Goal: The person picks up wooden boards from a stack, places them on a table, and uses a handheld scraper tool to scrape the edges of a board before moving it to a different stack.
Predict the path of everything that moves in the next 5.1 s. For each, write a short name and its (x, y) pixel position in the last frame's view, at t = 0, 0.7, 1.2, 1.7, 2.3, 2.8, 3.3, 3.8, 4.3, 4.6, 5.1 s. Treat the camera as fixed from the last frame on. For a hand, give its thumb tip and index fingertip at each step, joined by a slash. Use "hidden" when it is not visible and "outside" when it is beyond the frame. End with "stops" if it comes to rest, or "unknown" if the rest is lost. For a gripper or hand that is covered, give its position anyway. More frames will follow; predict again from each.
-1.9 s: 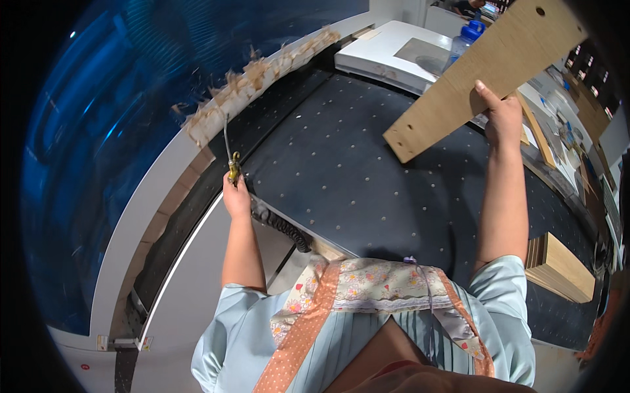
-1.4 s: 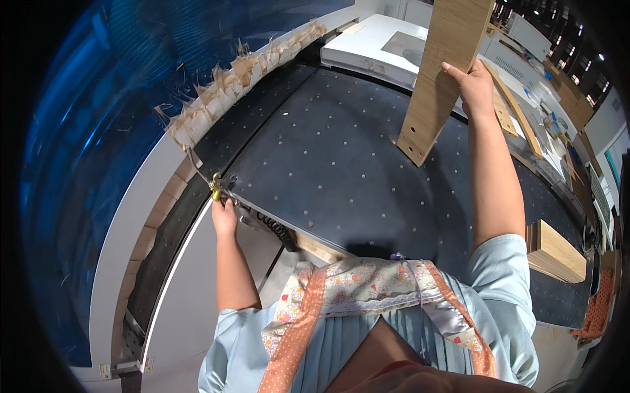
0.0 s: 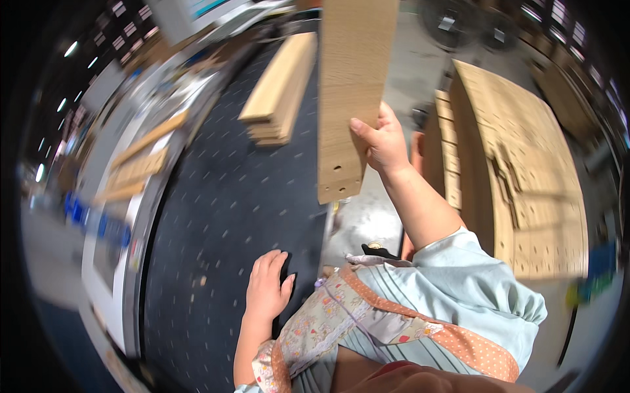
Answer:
yellow-handled air gun tool with metal nozzle: hidden hidden hidden hidden outside outside outside (287, 354) outside outside outside
wooden board with drilled holes: (354, 74) (551, 230) (551, 211) (547, 200) hidden hidden hidden hidden hidden hidden hidden
left hand: (291, 279)/(284, 257) (323, 230)/(319, 207) (332, 227)/(326, 204) (314, 264)/(305, 244) (290, 355)/(271, 354) (282, 392)/outside outside (304, 362)/(298, 372) outside outside (277, 353)/(258, 360)
right hand: (354, 121)/(357, 101) (540, 234)/(543, 239) (546, 209)/(558, 214) (342, 188)/(336, 168) (309, 192)/(302, 187) (289, 198)/(278, 190) (291, 200)/(279, 194) (290, 202)/(280, 195) (292, 203)/(281, 199) (291, 200)/(281, 196) (255, 211)/(238, 201)

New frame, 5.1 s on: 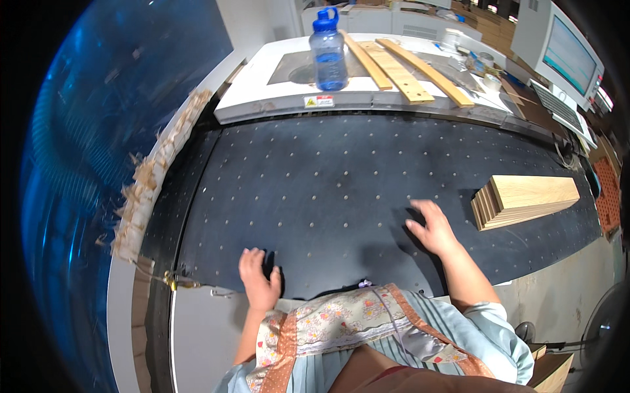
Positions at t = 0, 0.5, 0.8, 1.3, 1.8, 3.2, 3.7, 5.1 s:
plain wooden board: (537, 191) (537, 191) (537, 191) (537, 191) (537, 191) (534, 193) (480, 208) (354, 253)
left hand: (271, 270)/(258, 253) (266, 273)/(262, 265) (265, 272)/(263, 266) (263, 270)/(263, 266) (270, 266)/(266, 260) (268, 264)/(265, 255) (396, 219)/(406, 218) (256, 287)/(254, 279)
right hand: (411, 221)/(415, 200) (424, 101)/(421, 106) (420, 101)/(422, 97) (413, 126)/(412, 121) (418, 219)/(416, 214) (484, 202)/(509, 188) (408, 264)/(424, 231) (416, 215)/(394, 205)

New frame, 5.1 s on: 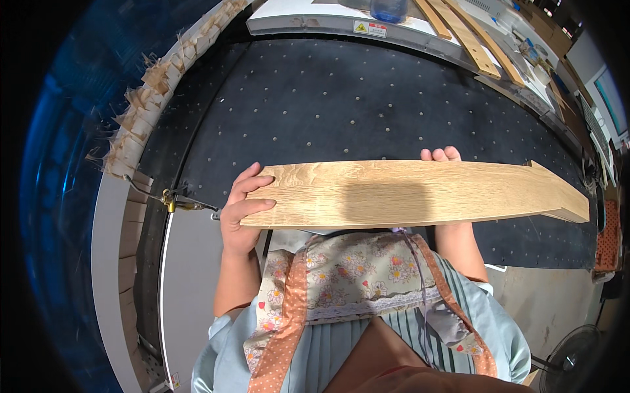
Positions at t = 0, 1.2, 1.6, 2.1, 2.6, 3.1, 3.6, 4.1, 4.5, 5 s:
plain wooden board: (399, 192) (397, 180) (446, 185) (392, 147) (365, 157) (345, 160) (351, 161) (356, 162) stops
left hand: (275, 215)/(274, 204) (253, 199)/(248, 189) (246, 188)/(238, 175) (226, 159)/(221, 143) (219, 136)/(203, 122) (241, 178)/(224, 166) stops
right hand: (469, 167)/(452, 149) (435, 162)/(413, 151) (428, 161)/(409, 157) (372, 170)/(362, 165) (373, 190)/(362, 178) (375, 190)/(376, 148) (373, 188)/(381, 142) (371, 190)/(376, 141) stops

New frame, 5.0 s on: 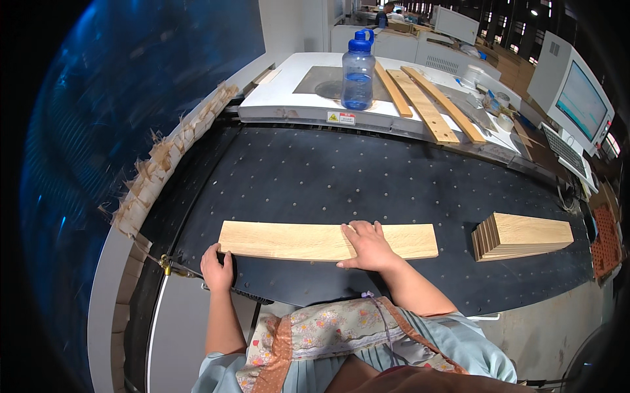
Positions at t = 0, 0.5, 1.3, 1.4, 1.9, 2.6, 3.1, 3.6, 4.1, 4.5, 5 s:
plain wooden board: (329, 242) (329, 241) (335, 240) (338, 240) (333, 237) (317, 237) (320, 232) (320, 168) (315, 162) (312, 154) (307, 141)
wooden board with drilled holes: hidden hidden hidden hidden hidden hidden (356, 136) (356, 136) (366, 153) (353, 217) (350, 223)
left hand: (226, 253)/(216, 245) (225, 252)/(216, 245) (265, 244)/(254, 221) (312, 254)/(308, 222) (331, 263)/(329, 226) (332, 263)/(333, 227) (329, 259)/(333, 224) (285, 214)/(281, 178) (285, 198)/(283, 164) (316, 175)/(318, 149) (328, 170)/(326, 156)
right hand: (341, 265)/(345, 225) (339, 265)/(341, 228) (340, 265)/(342, 229) (338, 264)/(340, 229) (340, 267)/(341, 230) (344, 267)/(342, 231) (342, 261)/(340, 227) (401, 169)/(406, 160) (403, 175)/(415, 165) (407, 261)/(424, 238) (408, 273)/(426, 251)

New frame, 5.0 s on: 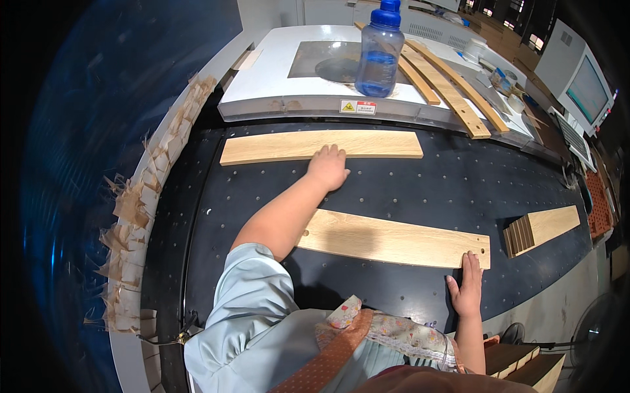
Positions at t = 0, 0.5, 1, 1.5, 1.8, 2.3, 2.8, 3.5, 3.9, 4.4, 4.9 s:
yellow-handled air gun tool with metal nozzle: (183, 337) (183, 337) (183, 337) (183, 337) (183, 337) (183, 337) (183, 337) (183, 337) (183, 337) (183, 337) (201, 322)
plain wooden board: (323, 144) (314, 143) (309, 139) (296, 125) (287, 128) (288, 128) (294, 128) (262, 138) stops
wooden board with drilled holes: (392, 242) (385, 240) (386, 240) (386, 240) (381, 239) (384, 239) (386, 242) (395, 239) (374, 250) (362, 166) (359, 148)
left hand: (345, 172)/(339, 154) (361, 179)/(344, 150) (358, 171)/(338, 143) (332, 147)/(312, 124) (319, 149)/(299, 126) (316, 149)/(297, 127) (315, 151)/(296, 128) (351, 260)/(366, 218) (346, 284)/(352, 250) (203, 335)/(180, 337) (221, 323)/(213, 312)

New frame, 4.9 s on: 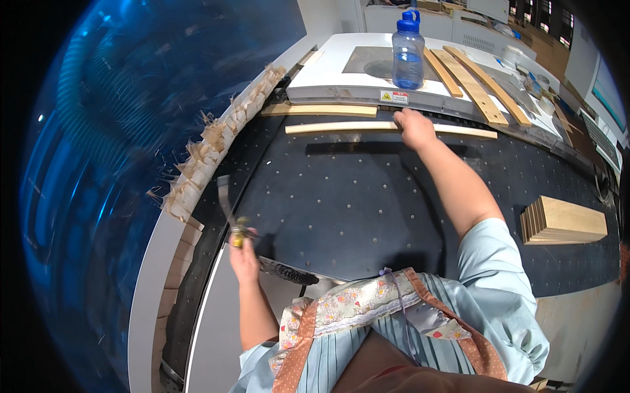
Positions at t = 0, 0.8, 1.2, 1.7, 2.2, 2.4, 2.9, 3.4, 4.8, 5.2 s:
yellow-handled air gun tool with metal nozzle: (238, 232) (333, 253) (325, 233) (299, 223) (295, 221) (293, 221) (286, 221) (280, 207) (337, 199) (330, 199)
wooden board with drilled holes: (392, 127) (386, 167) (381, 163) (379, 161) (380, 161) (380, 160) (380, 161) (380, 160) (440, 80) (436, 111)
left hand: (254, 240)/(251, 231) (328, 266)/(316, 263) (320, 245)/(308, 245) (298, 233)/(287, 235) unknown
right hand: (404, 127)/(400, 125) (395, 164)/(390, 155) (383, 166)/(381, 148) (382, 168)/(383, 147) (382, 168)/(382, 148) (382, 166)/(383, 148) (382, 167)/(382, 148) (382, 167)/(382, 147) (425, 95)/(430, 86) (434, 113)/(441, 105)

